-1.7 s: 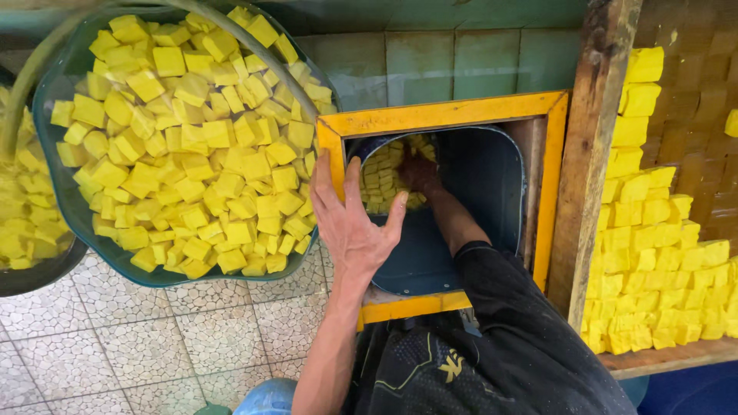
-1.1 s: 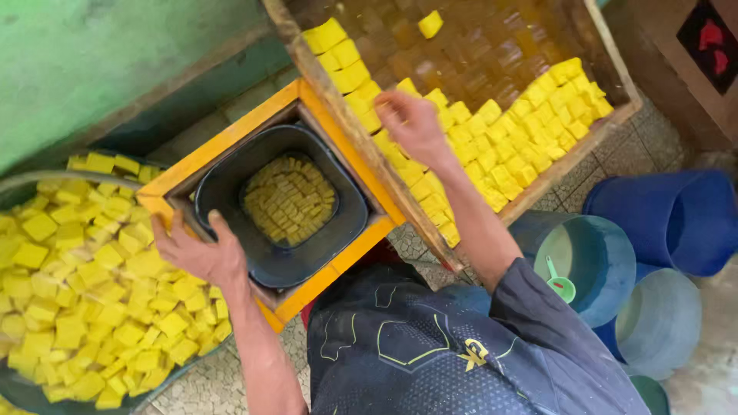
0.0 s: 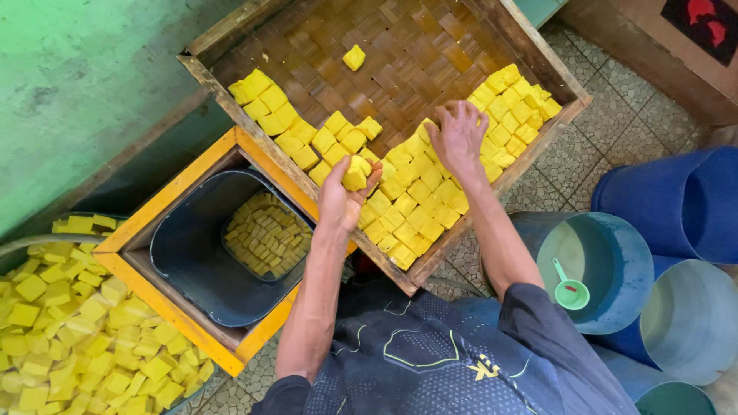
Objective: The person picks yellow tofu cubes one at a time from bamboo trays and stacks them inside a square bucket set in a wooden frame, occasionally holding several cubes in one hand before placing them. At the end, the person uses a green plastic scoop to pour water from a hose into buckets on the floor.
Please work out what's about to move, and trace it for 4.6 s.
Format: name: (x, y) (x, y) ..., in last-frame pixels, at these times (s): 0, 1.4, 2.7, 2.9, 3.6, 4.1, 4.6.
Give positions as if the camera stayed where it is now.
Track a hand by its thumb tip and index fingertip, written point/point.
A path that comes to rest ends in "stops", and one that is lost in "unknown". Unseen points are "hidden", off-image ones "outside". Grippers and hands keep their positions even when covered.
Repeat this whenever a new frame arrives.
bunch of yellow tofu cubes: (356, 173) (312, 172) (244, 227) (232, 246) hidden hidden hidden
left hand: (344, 157)/(361, 157) (290, 166)/(311, 144) (197, 219)/(195, 201) (173, 264)/(112, 274) (197, 273)/(121, 278) (191, 273)/(125, 279) (322, 209)/(302, 189)
right hand: (419, 127)/(428, 114) (381, 184)/(387, 165) (233, 225)/(225, 206) (218, 245)/(219, 230) (240, 284)/(219, 252) (219, 258)/(215, 244) (513, 94)/(520, 86)

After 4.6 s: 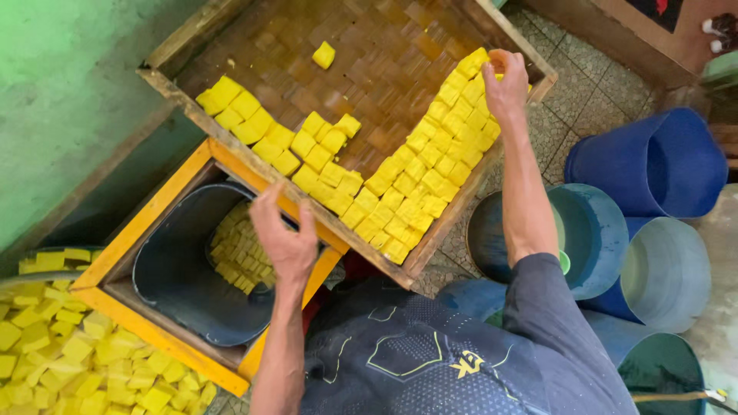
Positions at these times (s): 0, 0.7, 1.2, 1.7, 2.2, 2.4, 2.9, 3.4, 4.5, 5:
bunch of yellow tofu cubes: hidden (397, 141) (385, 167) (391, 141) (379, 155) (373, 150) (355, 146) (299, 193) hidden hidden
yellow tofu cube: hidden (468, 69) (440, 68) (437, 76) stops
left hand: (304, 204)/(281, 186) (388, 149)/(384, 135) (382, 159)/(379, 145) (391, 147)/(384, 133) (358, 143)/(374, 137) (358, 134)/(367, 129) (324, 138)/(343, 126) (241, 191)/(279, 146) (174, 286)/(109, 302) (177, 289)/(113, 302)
right hand: (485, 63)/(491, 55) (435, 96)/(431, 81) (456, 71)/(464, 61) (445, 99)/(451, 85) (438, 116)/(443, 103) (428, 125)/(434, 111) (409, 151)/(418, 130) (300, 228)/(277, 167) (255, 302)/(259, 282) (234, 287)/(226, 267)

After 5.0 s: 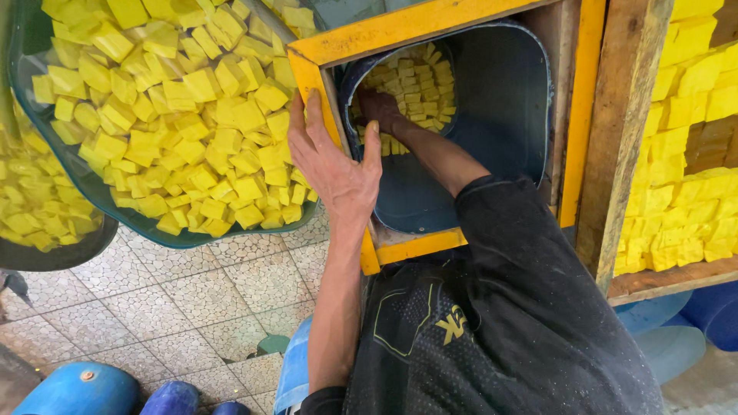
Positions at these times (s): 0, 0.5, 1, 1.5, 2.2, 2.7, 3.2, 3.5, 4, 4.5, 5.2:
bunch of yellow tofu cubes: hidden hidden hidden hidden hidden hidden (707, 176) (699, 169) (691, 155) (704, 139) (674, 151)
left hand: (375, 126)/(312, 93) (372, 123)/(308, 90) (369, 120)/(307, 85) (342, 104)/(290, 73) (607, 114)/(612, 83) outside (728, 153)/(728, 162) (709, 135)/(732, 156) (693, 123)/(712, 134) (703, 116)/(724, 117) (678, 134)/(691, 117)
right hand: (355, 123)/(358, 93) (359, 129)/(360, 120) (374, 161)/(374, 155) (677, 97)/(682, 74) outside outside outside outside outside outside outside

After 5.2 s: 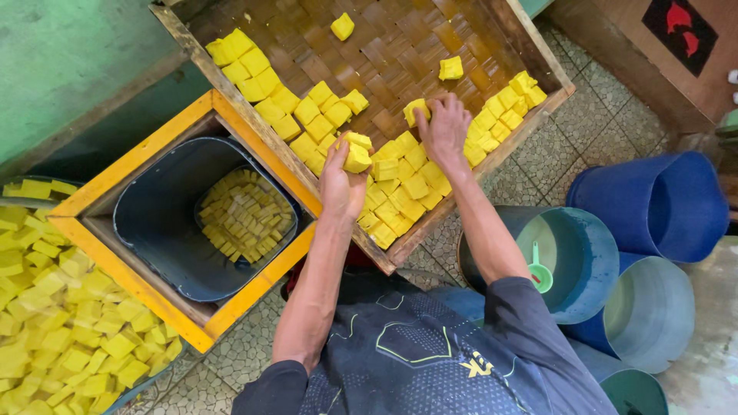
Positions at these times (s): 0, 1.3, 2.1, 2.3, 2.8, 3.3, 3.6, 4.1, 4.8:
bunch of yellow tofu cubes: (355, 152) (268, 181) hidden hidden hidden hidden hidden hidden hidden
left hand: (342, 144)/(347, 132) (222, 168)/(262, 136) (154, 239)/(93, 252) (163, 243)/(95, 255) (170, 245)/(96, 256) (167, 247)/(93, 255) (168, 251)/(100, 258) (131, 257)/(81, 267) (278, 175)/(249, 162)
right hand: (417, 112)/(429, 102) (275, 217)/(247, 148) (259, 237)/(272, 218) (281, 229)/(283, 208) (273, 245)/(279, 216) (277, 239)/(270, 235) (245, 243)/(247, 235) (488, 65)/(489, 64) (507, 80)/(513, 68)

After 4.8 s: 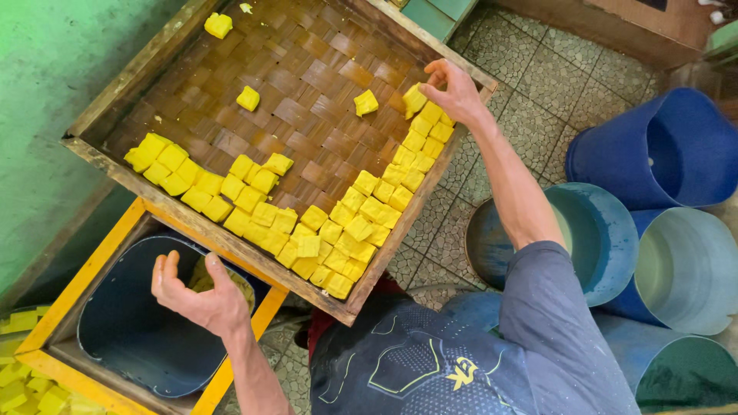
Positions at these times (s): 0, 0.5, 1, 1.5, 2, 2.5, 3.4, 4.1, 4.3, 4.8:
bunch of yellow tofu cubes: hidden hidden hidden (345, 208) (320, 208) (302, 221) (197, 295) hidden hidden hidden
broken yellow tofu cube: (415, 98) (397, 90) stops
left hand: (211, 258)/(175, 258) (254, 237)/(224, 229) (361, 202)/(353, 189) (327, 199)/(340, 192) (299, 199)/(309, 194) (245, 215)/(281, 196) (123, 342)/(57, 363) (132, 344)/(57, 365) (133, 346)/(67, 366) (183, 269)/(143, 268)
right hand: (430, 91)/(433, 78) (426, 127)/(427, 115) (405, 159)/(410, 134) (406, 161)/(408, 147) (377, 186)/(380, 169) (318, 245)/(310, 211) (172, 284)/(192, 263) (172, 304)/(177, 290) (198, 279)/(199, 272) (406, 85)/(426, 77)

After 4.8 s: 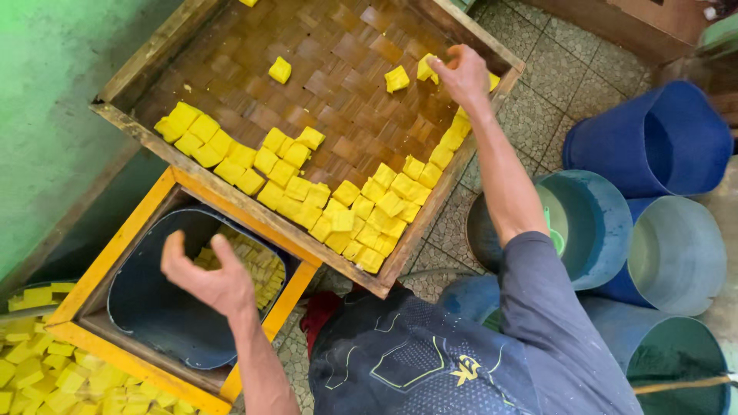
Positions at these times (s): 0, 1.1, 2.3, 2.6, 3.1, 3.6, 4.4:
broken yellow tofu cube: (428, 68) hidden (393, 123) stops
left hand: (218, 240)/(181, 237) (427, 143)/(423, 138) (370, 149)/(384, 148) (382, 153)/(389, 149) (384, 148)/(389, 143) (370, 144)/(385, 141) (350, 141)/(370, 131)
right hand: (433, 63)/(452, 56) (477, 91)/(485, 73) (461, 121)/(467, 107) (452, 134)/(459, 119) (450, 138)/(457, 119) (458, 122)/(464, 117) (448, 156)/(450, 137)

